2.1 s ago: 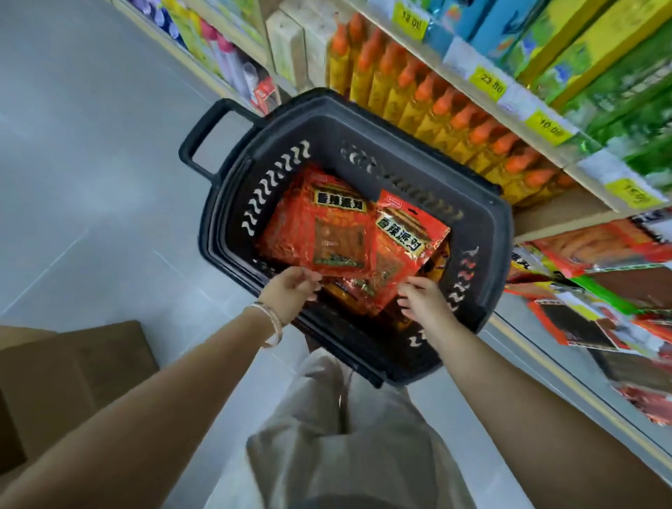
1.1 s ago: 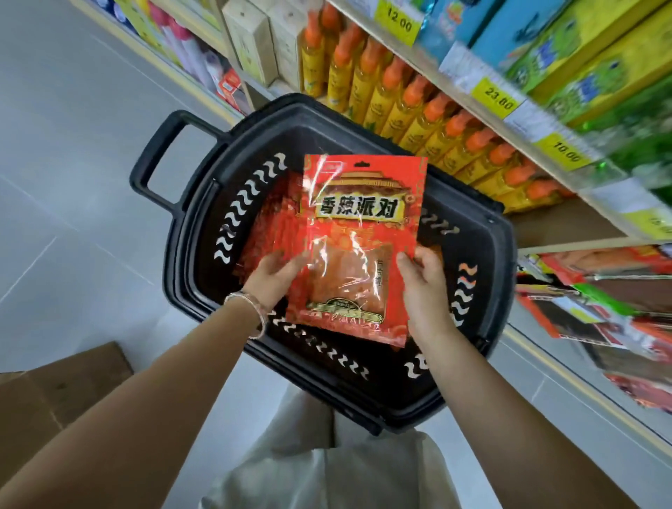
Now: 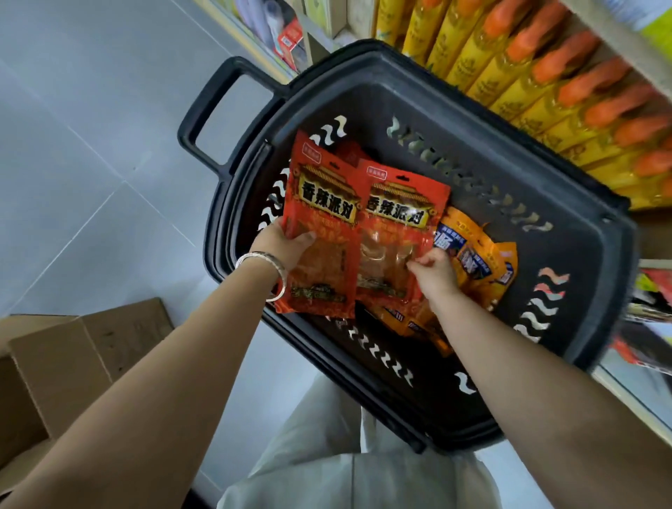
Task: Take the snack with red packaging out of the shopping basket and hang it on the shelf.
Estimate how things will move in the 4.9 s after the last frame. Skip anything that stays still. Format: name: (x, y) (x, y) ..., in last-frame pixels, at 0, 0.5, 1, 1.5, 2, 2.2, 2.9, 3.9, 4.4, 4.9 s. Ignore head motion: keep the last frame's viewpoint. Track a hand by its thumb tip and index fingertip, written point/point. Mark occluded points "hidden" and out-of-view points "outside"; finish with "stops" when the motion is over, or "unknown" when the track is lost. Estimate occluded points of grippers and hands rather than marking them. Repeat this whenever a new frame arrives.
red snack packet: (320, 229) (326, 232) (368, 245) outside hidden hidden hidden hidden hidden hidden
red snack packet: (397, 233) (401, 236) (493, 273) outside hidden hidden hidden hidden hidden hidden
left hand: (315, 228)/(303, 222) (315, 233)/(304, 226) (353, 238)/(349, 241) outside unknown
right hand: (408, 261)/(417, 262) (388, 245)/(431, 249) (494, 278)/(485, 276) outside unknown

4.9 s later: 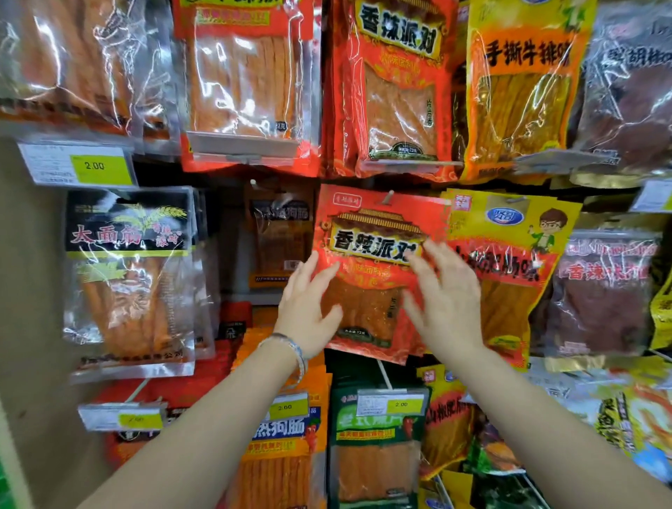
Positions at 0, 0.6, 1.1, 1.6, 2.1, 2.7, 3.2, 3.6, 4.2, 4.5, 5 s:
red snack packet: (373, 273) (362, 255) (348, 317) stops
left hand: (338, 302)/(339, 258) (340, 315)/(336, 279) (268, 502)/(281, 485) unknown
right hand: (408, 291)/(414, 250) (388, 305)/(377, 263) (360, 502)/(355, 478) unknown

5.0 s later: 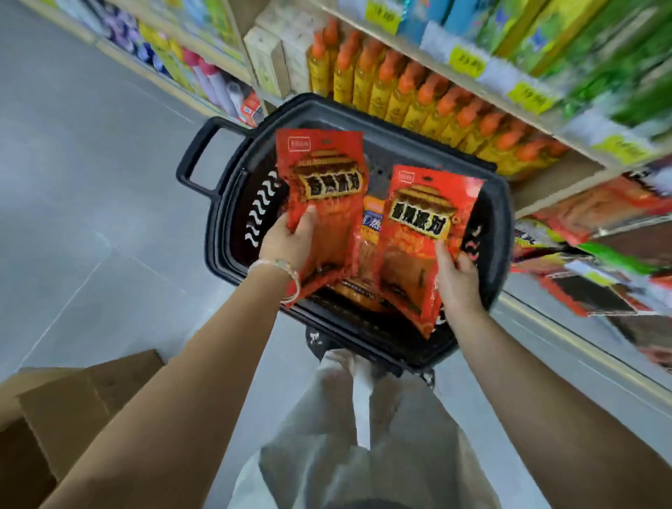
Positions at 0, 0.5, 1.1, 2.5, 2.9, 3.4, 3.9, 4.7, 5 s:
red snack packet: (322, 210) (628, 329) hidden hidden hidden hidden hidden hidden hidden
red snack packet: (422, 247) outside hidden hidden hidden hidden hidden hidden hidden
left hand: (311, 203)/(306, 211) (640, 328)/(622, 360) unknown
right hand: (438, 239)/(431, 248) outside unknown

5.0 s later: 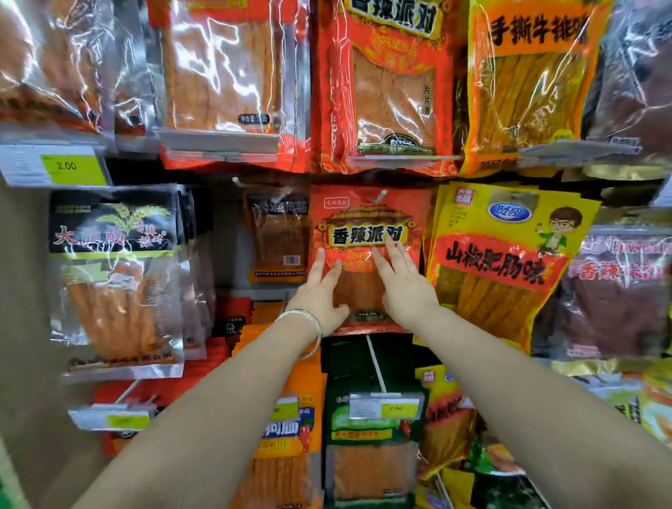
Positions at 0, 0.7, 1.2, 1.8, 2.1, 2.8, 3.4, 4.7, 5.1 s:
red snack packet: (368, 257) (348, 328) stops
left hand: (346, 305)/(339, 255) outside unknown
right hand: (393, 289)/(375, 243) outside unknown

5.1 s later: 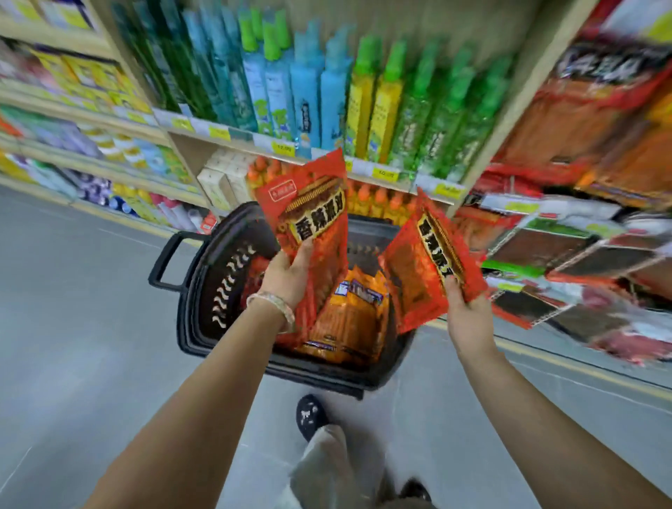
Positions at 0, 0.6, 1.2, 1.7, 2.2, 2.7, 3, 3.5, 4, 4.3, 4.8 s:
red snack packet: (310, 236) outside outside outside outside outside outside outside outside outside outside
red snack packet: (430, 262) outside outside outside outside outside outside hidden hidden hidden hidden
left hand: (309, 238)/(310, 245) outside outside outside outside outside outside unknown
right hand: (447, 278)/(443, 278) outside unknown

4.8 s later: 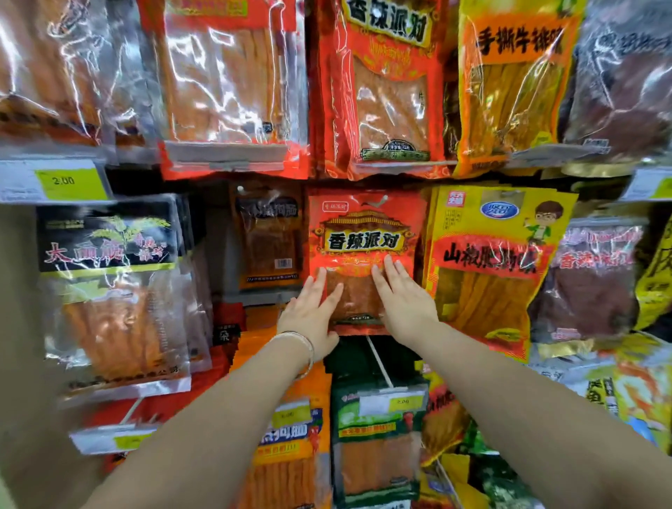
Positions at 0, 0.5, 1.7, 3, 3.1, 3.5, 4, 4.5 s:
red snack packet: (362, 257) (349, 322) hidden hidden hidden hidden hidden hidden
left hand: (332, 330)/(338, 280) (338, 372)/(345, 351) unknown
right hand: (389, 308)/(376, 257) (380, 372)/(380, 349) unknown

